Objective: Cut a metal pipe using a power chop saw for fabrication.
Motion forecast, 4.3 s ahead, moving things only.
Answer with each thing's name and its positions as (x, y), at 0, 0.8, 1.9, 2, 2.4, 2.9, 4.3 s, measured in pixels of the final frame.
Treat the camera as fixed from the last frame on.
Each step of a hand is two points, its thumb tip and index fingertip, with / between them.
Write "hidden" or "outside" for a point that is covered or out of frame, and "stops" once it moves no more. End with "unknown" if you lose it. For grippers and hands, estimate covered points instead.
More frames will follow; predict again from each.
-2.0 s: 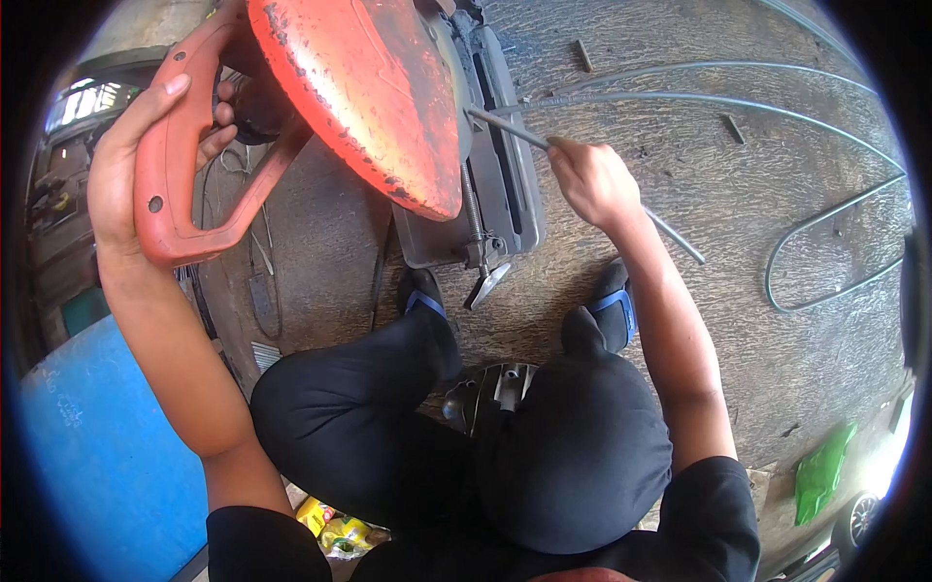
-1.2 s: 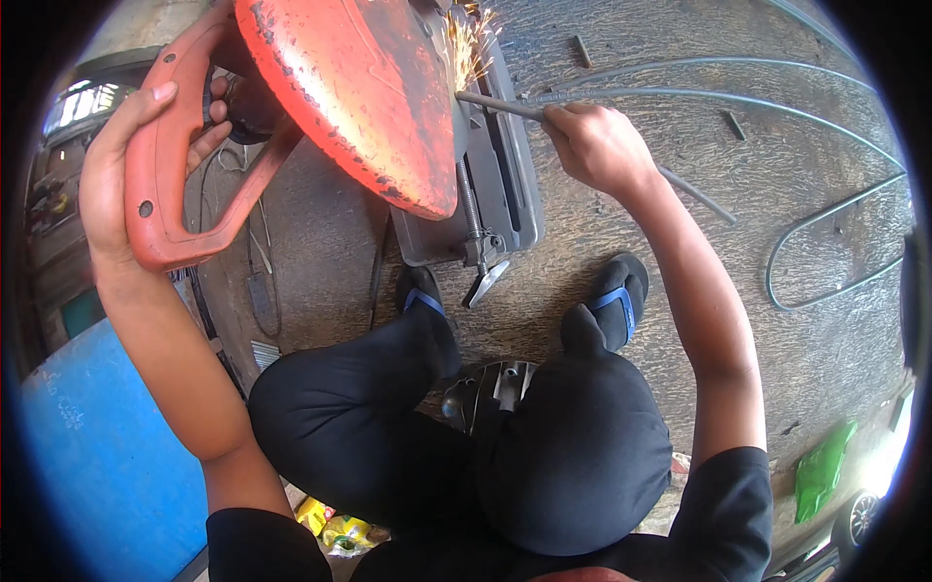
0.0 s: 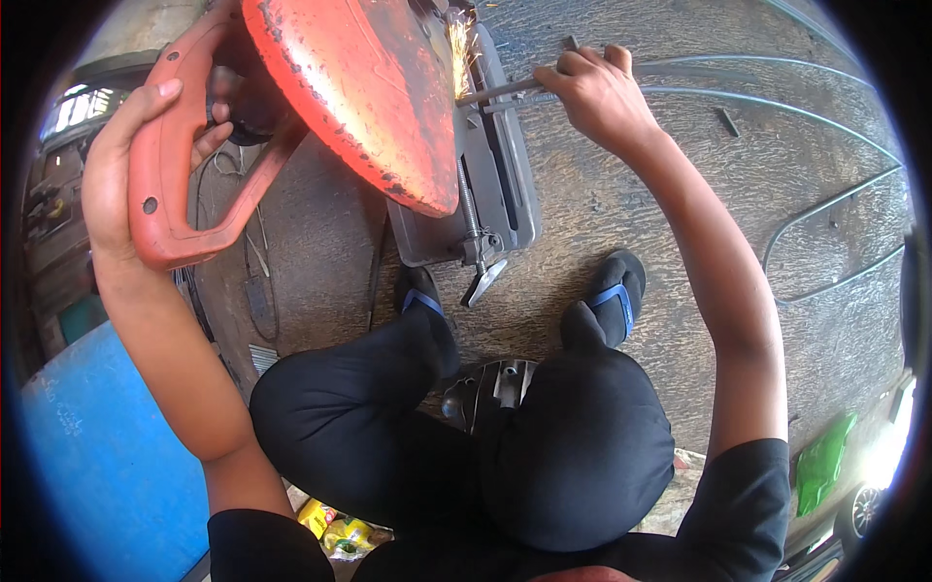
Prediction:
orange chop saw: (351, 106) (121, 217) (240, 114) (271, 98) (354, 74) (340, 89) (348, 69)
short gray metal pipe: (604, 73) (559, 225) (694, 130) (677, 152) (616, 134) (607, 120) (656, 157)
left hand: (171, 83)/(210, 66) (221, 277)/(180, 222) (213, 102)/(237, 101) (218, 93)/(239, 91) (174, 105)/(203, 87) (160, 113)/(191, 89) (166, 115)/(202, 81)
right hand: (572, 81)/(542, 73) (492, 284)/(493, 158) (647, 89)/(646, 96) (621, 116)/(627, 120) (553, 111)/(561, 118) (537, 108)/(544, 110) (656, 150)/(649, 138)

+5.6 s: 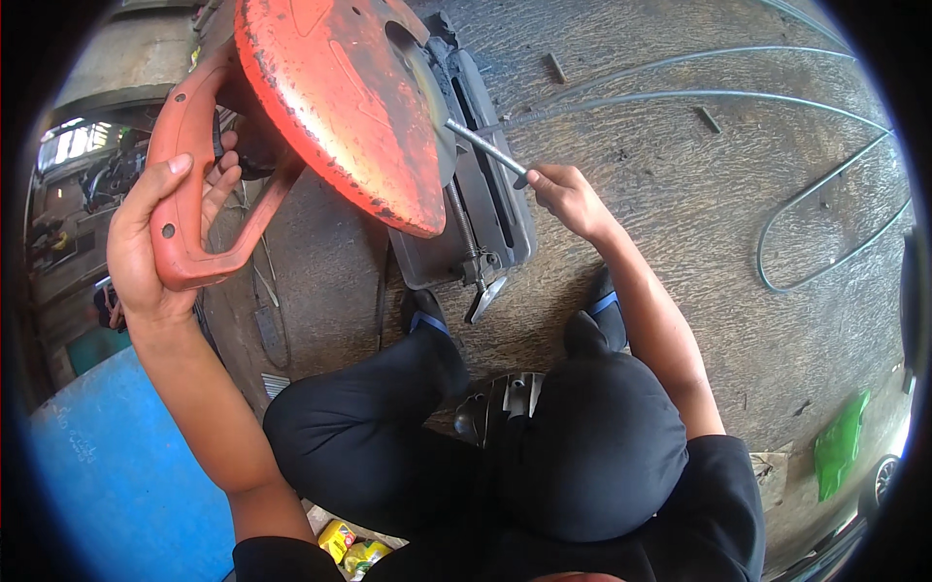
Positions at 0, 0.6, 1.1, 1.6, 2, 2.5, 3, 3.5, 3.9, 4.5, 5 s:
orange chop saw: (344, 124) (331, 130) (330, 130) (327, 135) stops
short gray metal pipe: (546, 191) (540, 196) (538, 191) (531, 200) (532, 199) (536, 194) (528, 198) (532, 198) (535, 190) (520, 210) (515, 210)
left hand: (167, 163)/(199, 133) (161, 164)/(195, 135) (156, 155)/(189, 128) (160, 159)/(190, 131) (158, 154)/(191, 129) (148, 146)/(185, 125) (156, 151)/(189, 124) unknown
right hand: (523, 175)/(519, 188) (516, 183)/(520, 184) (517, 186)/(516, 170) (512, 181)/(513, 195) (508, 186)/(512, 188) (512, 181)/(521, 184) (507, 179)/(512, 196) (506, 187)/(518, 193) (512, 179)/(521, 185) (497, 189)/(498, 213) (492, 193)/(507, 204)

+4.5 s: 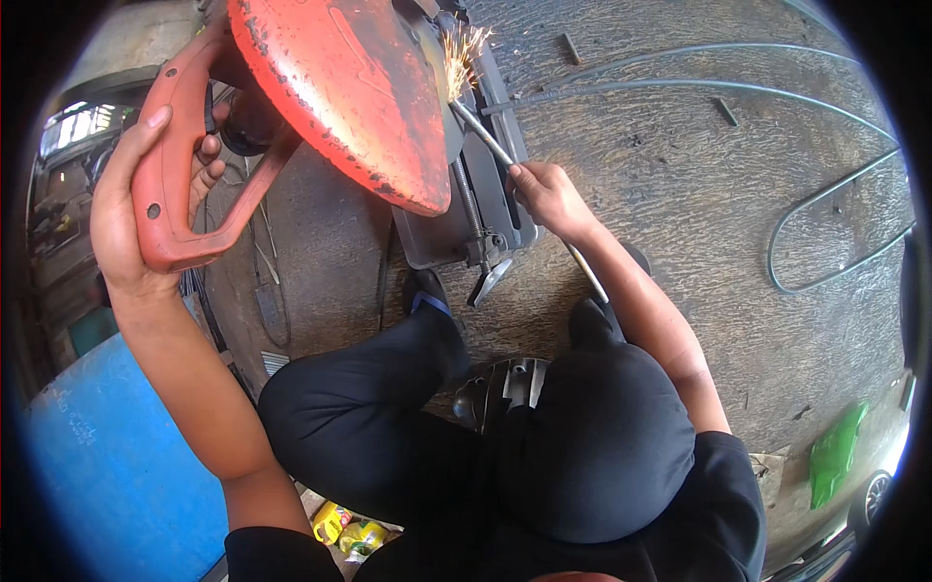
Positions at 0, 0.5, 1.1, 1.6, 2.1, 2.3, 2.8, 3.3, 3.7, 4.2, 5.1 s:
right hand: (512, 169)/(511, 194) (506, 173)/(522, 185) (532, 162)/(512, 178) (510, 176)/(512, 184) (510, 182)/(509, 161) (519, 177)/(515, 161) (520, 179)/(507, 189) (517, 180)/(522, 181) (525, 174)/(522, 157) (512, 178)/(502, 194) (516, 163)/(508, 167)

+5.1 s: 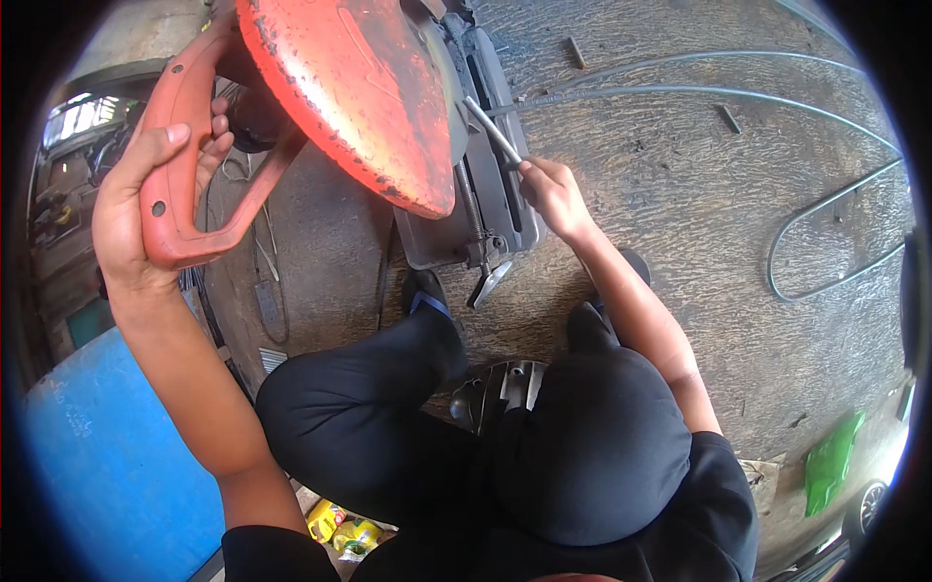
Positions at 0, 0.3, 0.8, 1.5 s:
short gray metal pipe: (539, 188) (535, 198) (531, 190) (605, 78)
right hand: (520, 166)/(511, 169) (512, 175)/(507, 190) (509, 164)/(513, 160) (535, 83)/(560, 88)

